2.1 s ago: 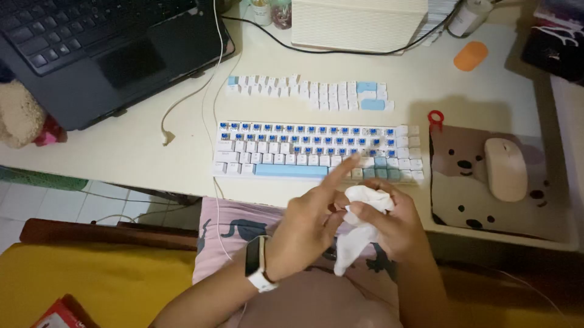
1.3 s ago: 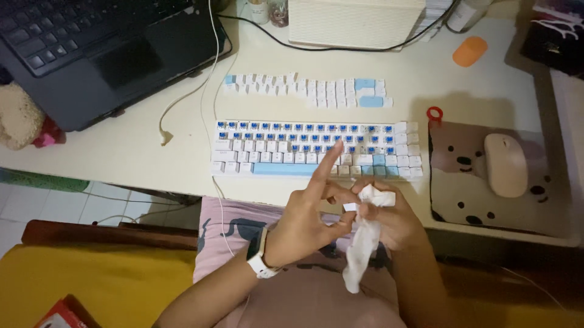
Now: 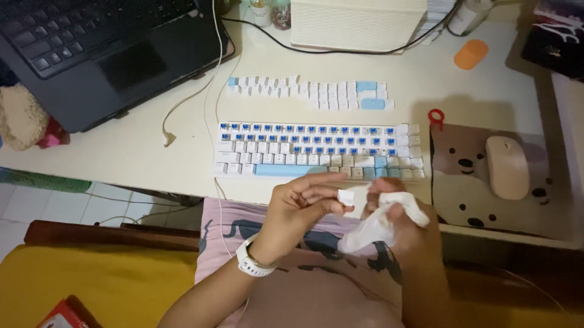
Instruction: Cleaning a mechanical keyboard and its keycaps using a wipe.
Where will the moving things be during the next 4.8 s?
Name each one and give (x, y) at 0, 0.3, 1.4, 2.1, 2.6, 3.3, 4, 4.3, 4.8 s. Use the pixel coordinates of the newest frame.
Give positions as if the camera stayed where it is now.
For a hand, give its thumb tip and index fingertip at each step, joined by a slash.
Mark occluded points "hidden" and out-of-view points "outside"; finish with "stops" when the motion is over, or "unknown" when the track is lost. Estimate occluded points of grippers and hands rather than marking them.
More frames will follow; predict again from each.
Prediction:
white wipe: (381, 223) (368, 208) (364, 209) (368, 233) (358, 215) (362, 224) (379, 219) (345, 221) (295, 132)
white keycap: (346, 197) (347, 198) (341, 205) (349, 199) hidden hidden (345, 197) (326, 203) (295, 142)
left hand: (337, 206)/(344, 177) (337, 204)/(352, 186) (344, 213)/(332, 156) (344, 212)/(345, 171) (334, 198)/(341, 191) (341, 203)/(344, 200) (340, 209)/(337, 185) (319, 209)/(323, 195) (213, 175)/(218, 169)
right hand: (387, 208)/(374, 189) (352, 202)/(356, 186) (346, 204)/(347, 190) (361, 206)/(350, 195) (339, 210)/(343, 185) (358, 204)/(357, 191) (375, 205)/(379, 167) (324, 210)/(328, 195) (294, 146)/(301, 138)

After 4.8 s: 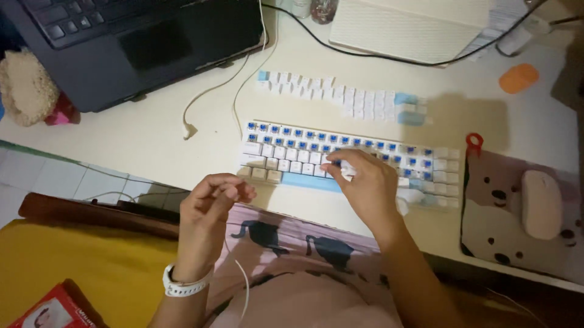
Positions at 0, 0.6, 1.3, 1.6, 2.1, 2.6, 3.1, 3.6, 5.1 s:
white wipe: (349, 170) (328, 181) (389, 214) (389, 214) (389, 214) (389, 214) (389, 214) (389, 214) hidden
left hand: (234, 189)/(240, 181) (240, 181)/(244, 172) (305, 197)/(304, 168) (305, 199)/(303, 168) (302, 200)/(303, 168) (307, 196)/(309, 165) (315, 198)/(316, 167) (325, 207)/(326, 175) (344, 186)/(334, 152)
right hand: (323, 165)/(332, 157) (334, 184)/(327, 160) (326, 207)/(315, 174) (327, 210)/(316, 176) (334, 211)/(329, 175) (332, 217)/(325, 176) (348, 210)/(343, 178) (345, 219)/(338, 177) (381, 208)/(375, 180)

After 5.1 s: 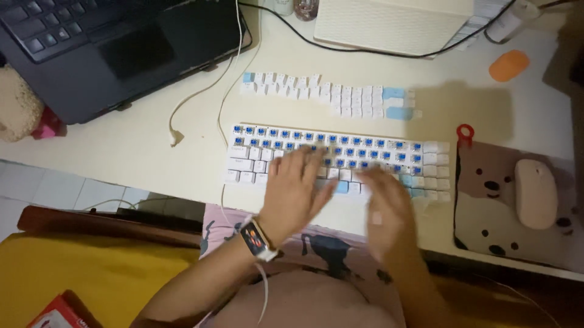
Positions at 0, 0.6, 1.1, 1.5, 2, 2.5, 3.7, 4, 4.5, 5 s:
white wipe: hidden (500, 234) (507, 238) (439, 252) (434, 240) (434, 247) (449, 291) (462, 264) (477, 259) (454, 271)
white keycap: (335, 110) (346, 128) (357, 146) (382, 228) (379, 240) (379, 241) (397, 254) (402, 257) (393, 247) (391, 246)
left hand: (333, 181)/(321, 148) (325, 120)/(327, 119) (356, 149)/(356, 132) (387, 233)/(379, 192) (378, 239)/(380, 189) (373, 243)/(381, 179) (370, 223)/(387, 191) (395, 269)/(399, 190) (392, 251)/(388, 180) (387, 240)/(403, 197)
right hand: (372, 201)/(364, 173) (485, 221)/(491, 211) (474, 214)/(486, 214) (375, 217)/(386, 207) (388, 225)/(394, 209) (374, 233)/(380, 215) (381, 238)/(402, 220) (387, 231)/(403, 216) (413, 225)/(412, 207) (387, 230)/(393, 214)

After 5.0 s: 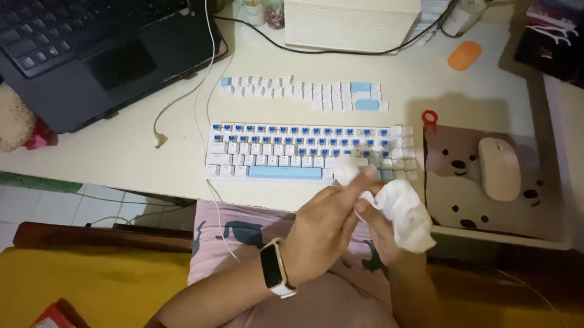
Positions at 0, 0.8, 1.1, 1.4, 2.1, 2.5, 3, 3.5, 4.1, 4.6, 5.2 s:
white wipe: (401, 210) (418, 226) (417, 213) (420, 210) (418, 218) (447, 254) (380, 241) (316, 162) (316, 169) (303, 185) (279, 201)
white keycap: (356, 204) (354, 203) (359, 207) (365, 208) (365, 213) (345, 201) (334, 216) (298, 142) (300, 140) (304, 148) (300, 143)
left hand: (359, 207)/(362, 160) (359, 214)/(340, 148) (363, 215)/(352, 154) (362, 215)/(339, 141) (359, 216)/(363, 167) (341, 214)/(348, 173) (326, 216)/(330, 167) (229, 151)/(220, 125) (199, 134)/(194, 115) (204, 136)/(199, 118) (275, 184)/(272, 154)
right hand: (364, 204)/(369, 190) (378, 213)/(374, 191) (372, 204)/(370, 188) (383, 202)/(374, 188) (376, 200)/(380, 198) (411, 207)/(408, 192) (339, 228)/(338, 204) (308, 149)/(305, 135) (310, 155)/(304, 140) (321, 178)/(303, 148) (291, 187)/(284, 159)

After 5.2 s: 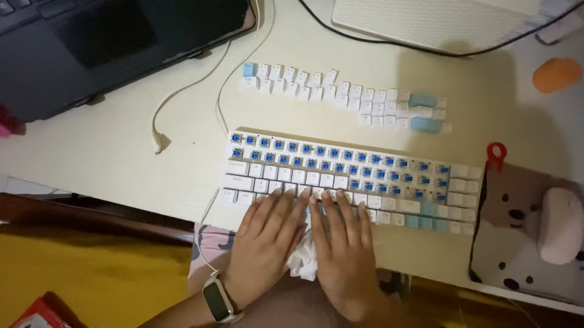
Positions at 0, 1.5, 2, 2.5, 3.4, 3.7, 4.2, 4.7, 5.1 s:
white wipe: (304, 255) (402, 294) (470, 273) (514, 259) (398, 297) (407, 304) (406, 296) (402, 281) (411, 279)
white keycap: (365, 120) (365, 120) (368, 127) (372, 135) hidden hidden (392, 254) (383, 239) (389, 245)
left hand: (300, 231)/(302, 197) (330, 180)/(336, 158) (362, 139)/(364, 135) (382, 151)/(395, 116) (390, 298)/(396, 261) (398, 309)/(405, 267) (384, 276)/(389, 263) (382, 262)/(386, 247) (385, 265)/(393, 243)
right hand: (318, 236)/(315, 202) (387, 259)/(378, 228) unknown

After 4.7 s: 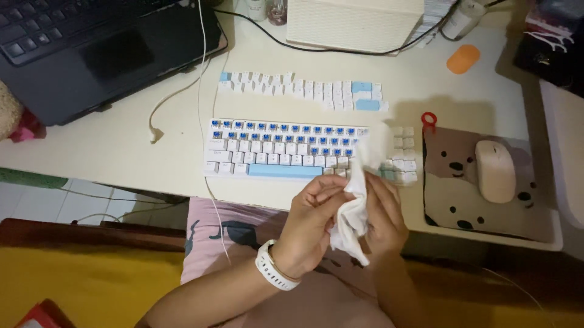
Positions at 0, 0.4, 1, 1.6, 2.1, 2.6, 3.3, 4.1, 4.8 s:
white wipe: (358, 200) (365, 200) (365, 212) (394, 235) (400, 237) (397, 229) (396, 236) (390, 211) (371, 210)
white keycap: (350, 190) (355, 193) (355, 197) (354, 202) (353, 209) (351, 208) (357, 201) (348, 188) (340, 189)
left hand: (344, 196)/(347, 184) (345, 194)/(352, 180) (344, 195)/(348, 180) (346, 207)/(345, 194) (348, 219)/(339, 168) (357, 217)/(355, 161) (354, 212)/(348, 160) (340, 193)/(342, 183) (335, 195)/(337, 183)
right hand: (349, 205)/(366, 176) (353, 209)/(362, 189) (362, 209)/(373, 186) (358, 211)/(356, 199) (364, 207)/(358, 196) (365, 206)/(357, 191) (372, 217)/(379, 204) (369, 207)/(372, 187) (366, 206)/(379, 199)

